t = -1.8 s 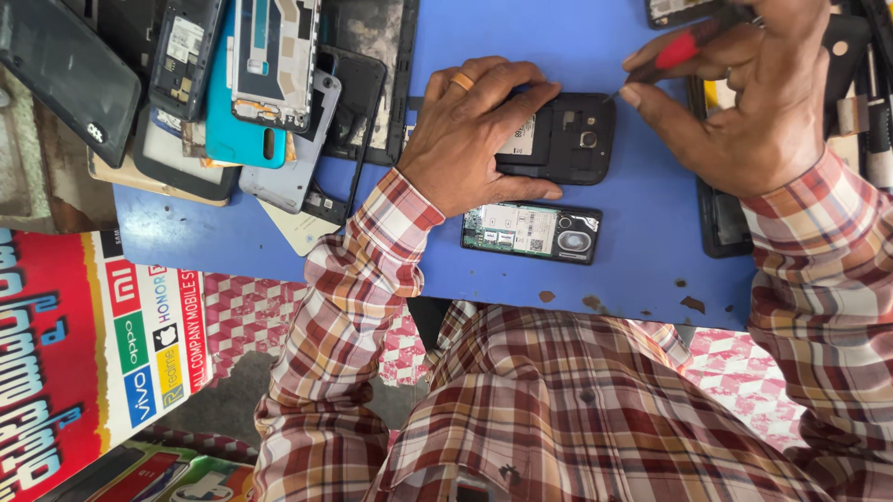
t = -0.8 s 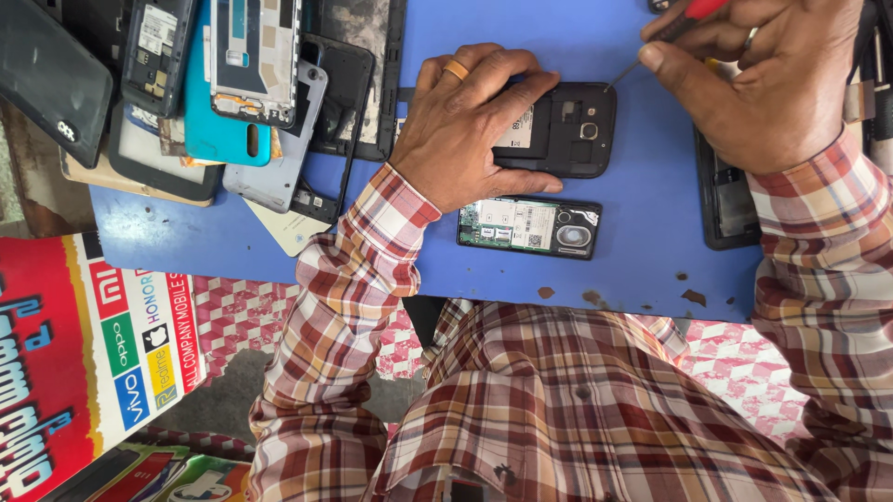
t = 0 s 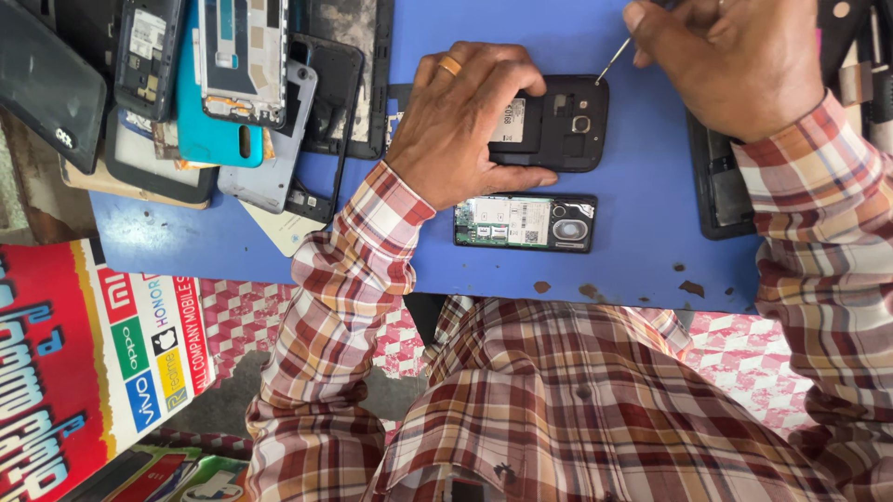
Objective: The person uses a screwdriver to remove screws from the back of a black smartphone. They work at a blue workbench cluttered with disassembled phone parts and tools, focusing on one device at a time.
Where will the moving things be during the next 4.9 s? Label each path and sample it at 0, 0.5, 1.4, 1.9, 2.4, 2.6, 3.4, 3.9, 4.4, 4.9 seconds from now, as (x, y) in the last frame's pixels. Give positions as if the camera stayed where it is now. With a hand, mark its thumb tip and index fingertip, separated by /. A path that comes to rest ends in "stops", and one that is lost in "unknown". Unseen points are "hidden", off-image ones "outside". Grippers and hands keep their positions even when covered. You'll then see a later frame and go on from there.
black smartphone without back cover: (522, 121) (525, 125) (525, 100) (532, 99) stops
red and black screwdriver: (653, 10) (649, 19) (700, 7) (688, 25) (676, 42) (683, 36) (672, 38) (671, 49) (684, 41) (680, 30)
left hand: (550, 188)/(533, 91) (546, 191)/(539, 99) (562, 163)/(536, 42) (568, 162)/(539, 43) stops
right hand: (639, 17)/(652, 30) (637, 11)/(644, 41) (666, 57)/outside (655, 73)/outside (651, 87)/(713, 9) (649, 77)/outside (657, 86)/(710, 26) (656, 105)/(688, 55) (642, 98)/(720, 3) (643, 80)/(700, 12)

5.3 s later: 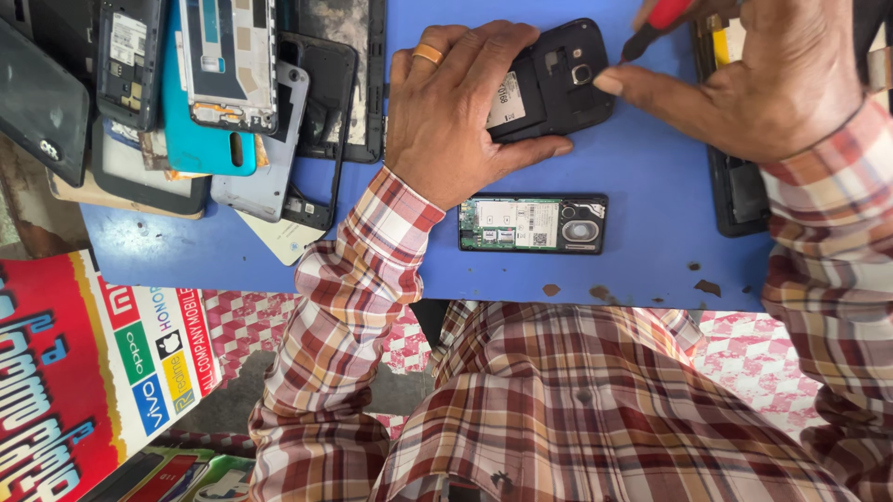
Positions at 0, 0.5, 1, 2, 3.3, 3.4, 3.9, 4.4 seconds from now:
red and black screwdriver: (674, 9) (670, 11) (698, 5) (678, 43) (654, 9) outside (702, 14) outside
small phone with exposed green circuit board: (532, 223) (532, 223) (532, 223) (532, 223) (532, 223) (540, 217) (398, 27) outside
left hand: (562, 153)/(529, 30) (563, 151)/(531, 29) (565, 147)/(528, 25) (567, 147)/(524, 31) (573, 204)/(536, 112) (574, 262)/(556, 168) (454, 41)/outside (537, 159)/(479, 51)

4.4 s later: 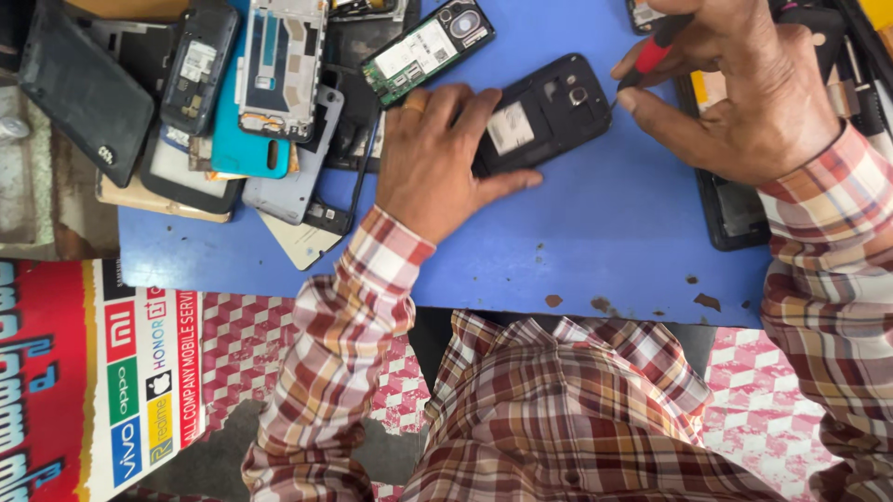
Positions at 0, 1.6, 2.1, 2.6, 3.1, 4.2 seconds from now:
black smartphone without back cover: (529, 121) (540, 148) (533, 149) stops
red and black screwdriver: (652, 56) (645, 53) (652, 47) (660, 35) (659, 32) (640, 52)
left hand: (538, 186)/(490, 100) (545, 216)/(488, 140) (530, 212)/(484, 140) (532, 215)/(485, 144) stops
right hand: (627, 97)/(668, 4) (630, 97)/(650, 52) (645, 74)/(649, 69) (638, 76)/(648, 34) (640, 71)/(661, 11) (614, 93)/(663, 10)

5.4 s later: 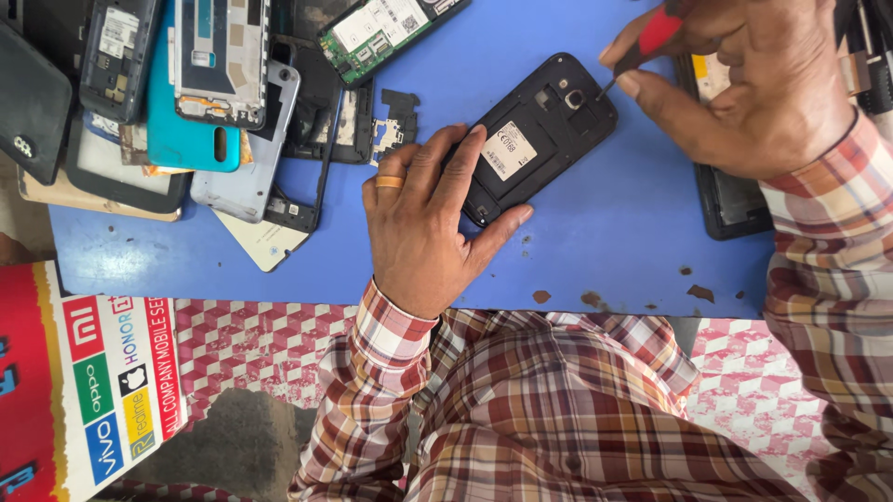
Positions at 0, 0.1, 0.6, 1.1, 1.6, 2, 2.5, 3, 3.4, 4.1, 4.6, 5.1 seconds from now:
red and black screwdriver: (659, 32) (665, 26) (670, 22) (671, 42) (686, 40) (684, 40) (676, 50) (676, 53) (766, 43) (733, 54) (703, 76) (694, 82)
left hand: (528, 212)/(475, 131) (528, 211)/(475, 129) (507, 199)/(475, 119) (519, 206)/(481, 122) (525, 210)/(480, 128) (525, 213)/(477, 129) stops
right hand: (636, 76)/outside (632, 71)/outside (629, 76)/outside (623, 79)/outside (642, 85)/outside (633, 85)/outside (639, 98)/outside (657, 93)/outside (717, 94)/outside (683, 103)/outside (661, 116)/(754, 25) (645, 122)/(729, 29)

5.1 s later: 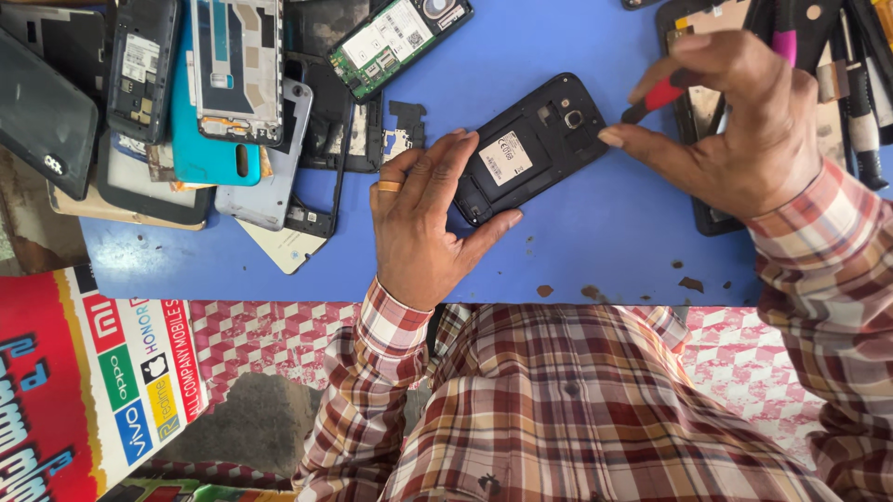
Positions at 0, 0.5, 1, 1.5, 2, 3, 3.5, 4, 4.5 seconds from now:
black smartphone without back cover: (526, 151) (475, 177) (533, 140) (529, 136) stops
red and black screwdriver: (663, 92) (568, 126) (681, 79) (685, 67) (677, 75) (696, 47) (683, 61) (665, 72) (676, 56)
left hand: (519, 216)/(468, 134) (474, 235)/(421, 168) (524, 204)/(474, 122) (522, 201)/(469, 118) stops
right hand: (621, 126)/(688, 46) (546, 153)/(551, 92) (636, 115)/(721, 27) (643, 101)/outside (645, 110)/(715, 12) (656, 87)/outside (637, 93)/(731, 10) (620, 102)/(698, 22) (629, 92)/(708, 5)

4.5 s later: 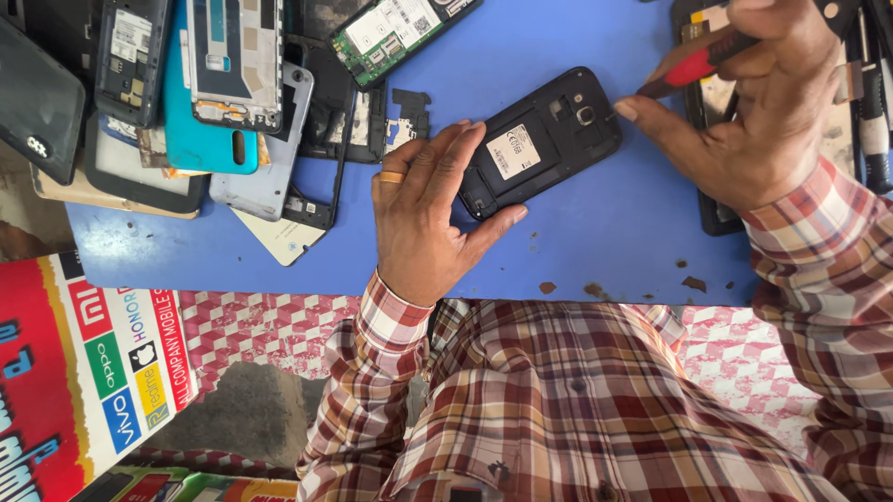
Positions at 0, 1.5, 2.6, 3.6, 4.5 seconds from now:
red and black screwdriver: (691, 68) (674, 84) (713, 52) (703, 70) (696, 71)
left hand: (524, 211)/(474, 125) (522, 212)/(470, 124) (517, 220)/(478, 140) (516, 210)/(462, 147) (533, 217)/(462, 125)
right hand: (639, 101)/(729, 20) (645, 106)/(722, 30) (654, 103)/(723, 35) (656, 121)/(705, 72) (654, 104)/(759, 12)

